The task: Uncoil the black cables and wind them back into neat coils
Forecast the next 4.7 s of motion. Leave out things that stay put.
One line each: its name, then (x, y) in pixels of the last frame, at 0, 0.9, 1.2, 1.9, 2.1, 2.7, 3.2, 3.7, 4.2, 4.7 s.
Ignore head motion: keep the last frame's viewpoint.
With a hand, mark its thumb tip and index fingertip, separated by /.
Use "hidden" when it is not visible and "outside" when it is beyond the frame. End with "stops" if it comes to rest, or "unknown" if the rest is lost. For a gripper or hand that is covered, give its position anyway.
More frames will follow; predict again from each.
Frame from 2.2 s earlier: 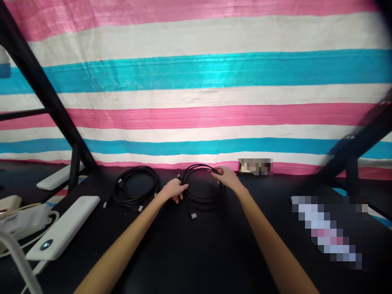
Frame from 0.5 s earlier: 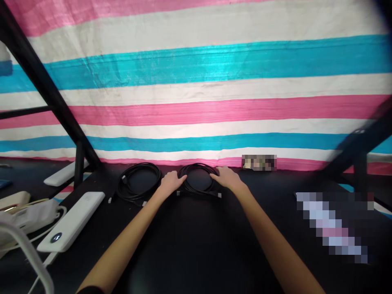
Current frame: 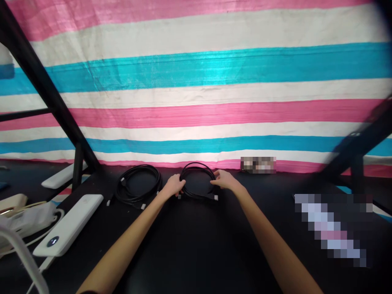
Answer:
left hand: (187, 183)/(185, 182) (187, 183)/(184, 183) (187, 178)/(186, 177) (192, 200)/(181, 199) (189, 204)/(181, 203) (188, 198)/(179, 200) (190, 178)/(182, 181) (184, 184)/(184, 185) (184, 184)/(185, 181) (191, 193)/(181, 181)
right hand: (212, 183)/(213, 177) (217, 183)/(209, 176) (216, 179)/(210, 171) (202, 205)/(204, 200) (202, 215)/(200, 204) (212, 203)/(206, 198) (214, 185)/(217, 179) (215, 183)/(211, 175) (214, 181)/(211, 174) (214, 180)/(217, 172)

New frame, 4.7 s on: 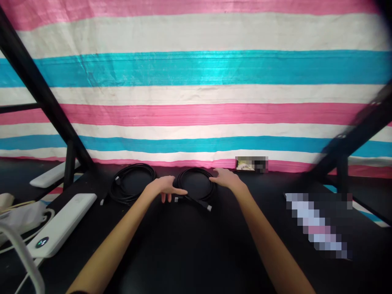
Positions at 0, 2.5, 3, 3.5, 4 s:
black cable: (134, 182) hidden (137, 179) (135, 171) (150, 177)
right hand: (210, 179)/(213, 171) (184, 220)/(174, 231) (183, 246)/(169, 265) (188, 217)/(176, 213) (191, 166)/(180, 161)

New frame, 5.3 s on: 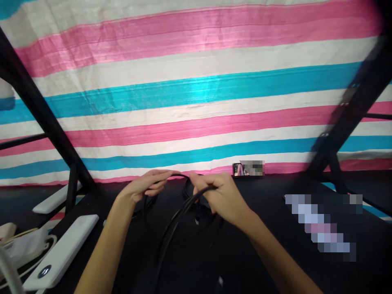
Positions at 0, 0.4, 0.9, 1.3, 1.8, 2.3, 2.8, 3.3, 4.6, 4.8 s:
black cable: (183, 208) (189, 185) (192, 179) (185, 169) (183, 170) (187, 180) (180, 177) (180, 191) (186, 177) (192, 165)
left hand: (174, 174)/(179, 181) (126, 156)/(134, 159) (63, 151)/(59, 173) (63, 158)/(49, 175) (34, 162)/(39, 173) (60, 139)/(76, 166) (99, 150)/(131, 165) (118, 154)/(142, 168) (165, 158)/(165, 164) (168, 155)/(169, 171)
right hand: (189, 172)/(193, 199) (227, 151)/(224, 165) (273, 140)/(282, 156) (283, 141)/(279, 150) (348, 135)/(319, 131) (276, 137)/(265, 142) (210, 178)/(202, 163) (203, 170)/(211, 182) (215, 168)/(217, 164) (219, 165)/(225, 161)

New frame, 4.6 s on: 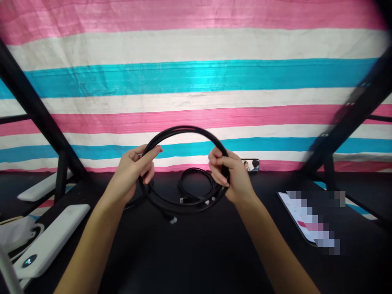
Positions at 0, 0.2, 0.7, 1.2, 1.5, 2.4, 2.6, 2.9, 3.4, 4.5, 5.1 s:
black cable: (185, 170) (192, 158) (186, 183) (189, 186) (189, 186) (188, 189) (186, 187) (184, 174) (190, 163) (186, 165) (191, 158)
left hand: (163, 148)/(162, 155) (166, 145)/(167, 163) (169, 154)/(150, 171) (171, 150)/(171, 171) (172, 150)/(171, 173) (182, 161)/(185, 165) (176, 159)/(176, 164) (159, 144)/(162, 150) (157, 145)/(160, 162) (147, 151)/(155, 173) (154, 148)/(159, 171)
right hand: (217, 162)/(220, 157) (222, 158)/(228, 155) (199, 156)/(202, 139) (206, 153)/(195, 144) (206, 153)/(195, 145) (201, 157)/(193, 149) (200, 155)/(194, 149) (210, 144)/(201, 158) (227, 142)/(215, 156) (215, 154)/(229, 185) (214, 161)/(235, 203)

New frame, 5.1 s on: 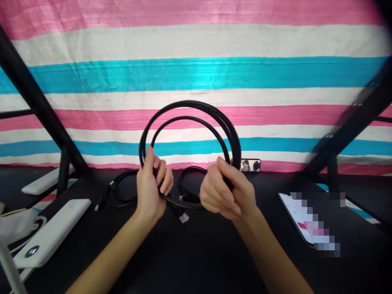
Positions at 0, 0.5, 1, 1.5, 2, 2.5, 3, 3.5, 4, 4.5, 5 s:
black cable: (190, 155) (192, 173) (188, 174) (193, 178) (183, 181) (188, 185) (187, 189) (183, 174) (192, 164) (203, 152) (203, 151)
left hand: (154, 144)/(159, 168) (160, 142)/(164, 155) (168, 151)/(164, 153) (173, 163)/(172, 152) (163, 147)/(169, 169) (171, 147)/(178, 165) (178, 155)/(174, 167) (162, 141)/(168, 149) (169, 146)/(169, 164) (190, 165)/(189, 172) (197, 168)/(193, 177)
right hand: (213, 158)/(232, 201) (221, 141)/(215, 150) (215, 148)/(208, 137) (214, 150)/(205, 146) (207, 152)/(199, 138) (202, 158)/(195, 142) (196, 161)/(189, 150) (199, 148)/(196, 159) (212, 142)/(227, 166) (229, 144)/(237, 174) (226, 144)/(234, 178)

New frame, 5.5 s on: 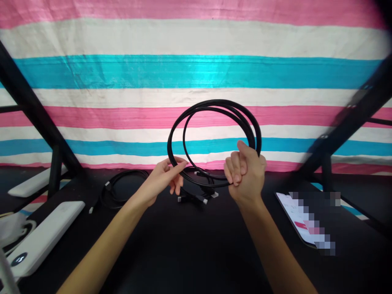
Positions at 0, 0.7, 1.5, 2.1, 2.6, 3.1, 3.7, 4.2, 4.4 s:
black cable: (214, 145) (227, 140) (211, 136) (198, 137) (187, 146) (194, 154) (191, 166) (179, 174) (182, 174)
left hand: (190, 162)/(188, 165) (203, 185)/(203, 190) (183, 159)/(190, 166) (177, 167)/(176, 151) (174, 155)/(170, 148) (180, 158)/(173, 153) (173, 151)/(165, 169) (163, 143)/(160, 157) (168, 146)/(168, 150)
right hand: (237, 139)/(246, 174) (257, 139)/(261, 174) (256, 129)/(240, 163) (238, 137)/(221, 160) (224, 141)/(204, 157) (222, 136)/(207, 156) (209, 153)/(205, 159) unknown

